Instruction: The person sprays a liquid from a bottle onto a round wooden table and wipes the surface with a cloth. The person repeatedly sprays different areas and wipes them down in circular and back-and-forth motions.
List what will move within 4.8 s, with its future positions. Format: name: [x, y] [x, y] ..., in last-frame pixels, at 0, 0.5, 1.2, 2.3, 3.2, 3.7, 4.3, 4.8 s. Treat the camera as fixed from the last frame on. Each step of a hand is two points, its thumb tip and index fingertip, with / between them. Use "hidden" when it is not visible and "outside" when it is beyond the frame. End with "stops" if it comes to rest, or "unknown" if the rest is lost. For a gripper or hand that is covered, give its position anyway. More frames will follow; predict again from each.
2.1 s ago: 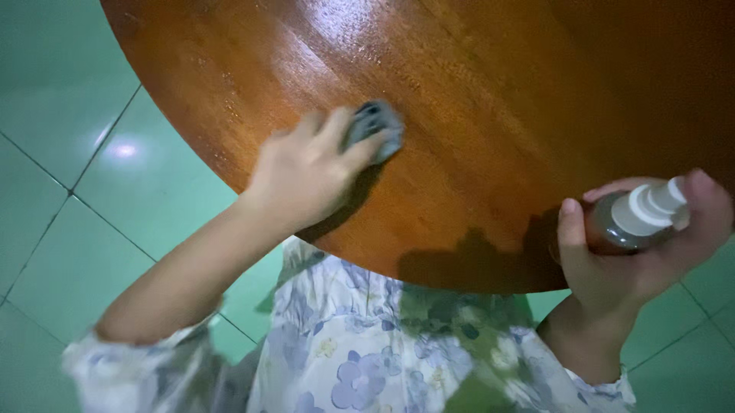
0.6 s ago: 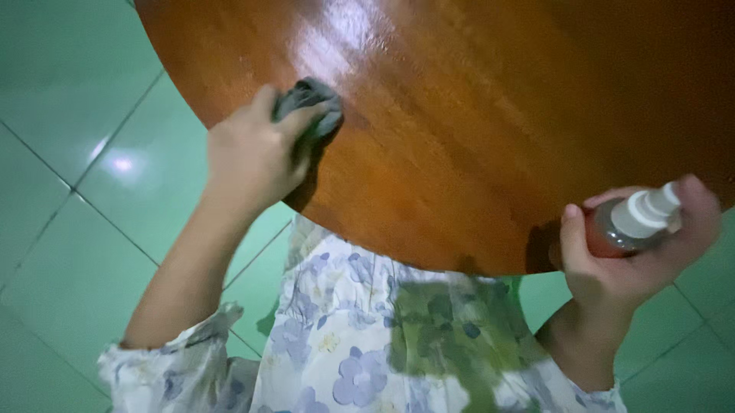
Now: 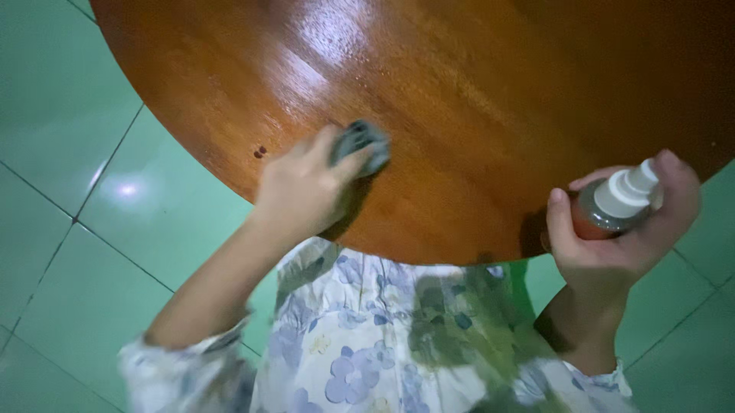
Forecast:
gray cloth: [359, 149] [410, 167] [365, 115] [484, 123] [368, 172] [378, 164] [398, 199] [570, 197]
clear spray bottle with white nozzle: [609, 205] [623, 202] [590, 220] [675, 227] [696, 272] [697, 275] [700, 277] [718, 290]
left hand: [356, 188]/[369, 164] [382, 203]/[406, 177] [367, 149]/[387, 119] [455, 158]/[476, 142] [358, 202]/[385, 180] [365, 196]/[391, 173] [374, 229]/[411, 207] [520, 213]/[546, 208]
right hand: [562, 194]/[655, 169] [567, 198]/[653, 171] [569, 220]/[606, 174] [665, 194]/outside [685, 233]/outside [683, 237]/outside [688, 234]/outside [690, 239]/outside

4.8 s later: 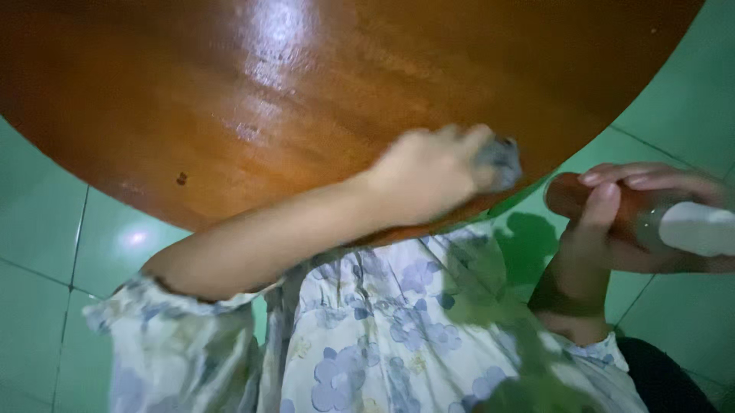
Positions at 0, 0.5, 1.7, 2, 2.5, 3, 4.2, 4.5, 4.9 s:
gray cloth: [496, 164] [503, 127] [497, 158] [492, 26] [502, 4] outside [497, 55] outside [412, 23]
clear spray bottle with white nozzle: [641, 217] [631, 223] [664, 203] [651, 207] [645, 202] [618, 211] [608, 200] [608, 198] [613, 205]
left hand: [456, 191]/[479, 180] [461, 157]/[477, 142] [464, 167]/[482, 156] [442, 59]/[474, 38] [448, 40]/[480, 21] [428, 29]/[450, 16] [454, 75]/[476, 61] [408, 2]/outside [390, 47]/[408, 23]
right hand: [609, 175]/[725, 224] [593, 176]/[638, 184] [618, 167]/outside [606, 168]/outside [597, 168]/outside [586, 176]/outside [565, 175]/[709, 194] [565, 170]/[712, 187] [569, 176]/[731, 197]

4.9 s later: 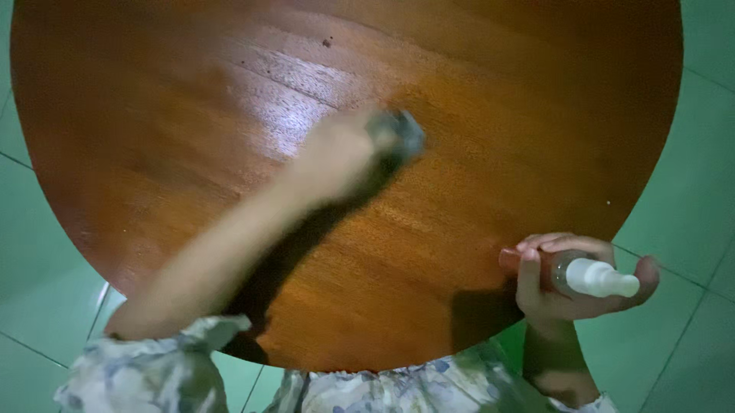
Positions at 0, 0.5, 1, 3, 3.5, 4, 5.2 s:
gray cloth: [396, 135] [368, 109] [399, 154] [279, 32] [270, 51] [343, 135] [288, 91]
clear spray bottle with white nozzle: [566, 272] [565, 273] [561, 244] [512, 150] [519, 151] [516, 155] [520, 160]
left hand: [381, 152]/[394, 135] [343, 125]/[362, 98] [379, 167]/[391, 147] [282, 59]/[282, 41] [281, 73]/[268, 67] [329, 152]/[344, 132] [292, 126]/[288, 98]
right hand: [531, 248]/[647, 263] [531, 249]/[640, 267] [521, 232]/[575, 222] [483, 166]/[527, 88] [488, 166]/[542, 89] [485, 164]/[536, 91] [491, 174]/[545, 106]

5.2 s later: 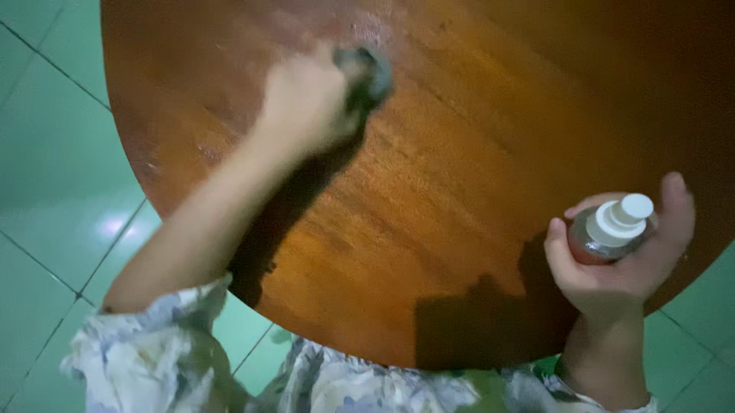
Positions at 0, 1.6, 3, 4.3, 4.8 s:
gray cloth: [363, 76] [335, 32] [370, 100] [282, 225] [291, 172]
left hand: [356, 114]/[360, 84] [331, 50]/[323, 28] [362, 128]/[369, 112] [275, 250]/[284, 224] [289, 206]/[283, 185]
right hand: [559, 231]/[665, 190] [547, 237]/[644, 189] [552, 231]/[638, 191] [551, 223]/[567, 221] [554, 228]/[568, 228]

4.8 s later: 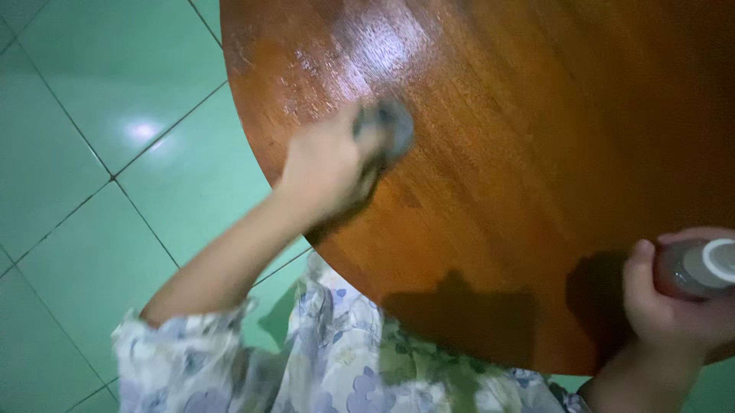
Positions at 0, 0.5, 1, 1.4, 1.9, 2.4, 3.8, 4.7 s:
gray cloth: [386, 130] [262, 47] [303, 188] [277, 154] [317, 171] [432, 211] [560, 188] [431, 203]
clear spray bottle with white nozzle: [696, 268] [680, 263] [672, 258] [671, 252] [667, 252] [681, 208] [333, 109] [229, 166]
left hand: [374, 165]/[375, 142] [269, 68]/[264, 41] [302, 218]/[311, 189] [278, 181]/[284, 155] [318, 204]/[327, 176] [427, 243]/[427, 191] [368, 168]/[277, 95] [274, 198]/[208, 147]
right hand: [644, 258]/[663, 263] [639, 257]/[652, 255] [631, 252]/[643, 252] [636, 252]/[643, 249] [631, 246]/[639, 244] [645, 217]/[659, 194] [552, 199]/[577, 172] [420, 229]/[395, 196]

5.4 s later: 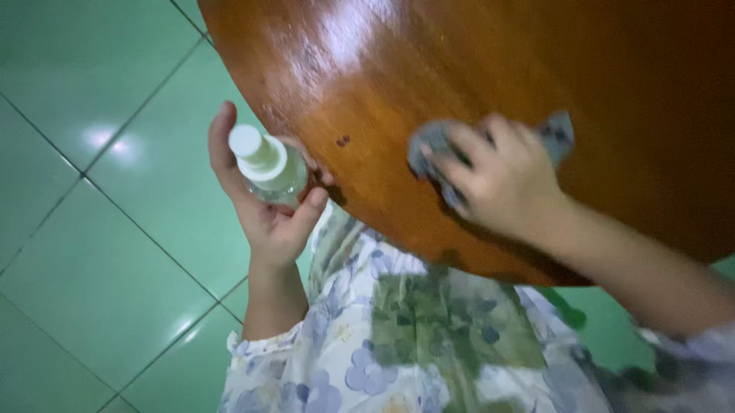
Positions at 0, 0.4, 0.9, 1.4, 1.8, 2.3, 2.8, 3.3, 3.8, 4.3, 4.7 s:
gray cloth: [471, 158] [450, 195] [474, 126] [460, 127] [453, 120] [377, 171] [440, 218] [551, 242] [660, 272] [613, 277] [699, 282]
clear spray bottle with white nozzle: [273, 171] [289, 176] [283, 169] [255, 172] [231, 176] [238, 171] [232, 177] [295, 199] [311, 213] [307, 227] [332, 211]
left hand: [329, 185]/[226, 119] [337, 185]/[218, 112] [329, 176]/[240, 130] [303, 176]/[195, 116] [272, 173]/[154, 123] [288, 179]/[169, 114] [280, 182]/[170, 128] [336, 192]/[238, 156] [344, 215]/[252, 170] [265, 169]/[230, 145] [235, 129]/[233, 118]
right hand: [455, 188]/[431, 157] [438, 227]/[405, 200] [459, 175]/[432, 128] [446, 150]/[422, 112] [439, 146]/[415, 108] [358, 212]/[332, 184] [415, 263]/[374, 232] [531, 281]/[507, 230] [625, 274]/[633, 266] [607, 257]/[623, 242] [588, 245]/[604, 229]

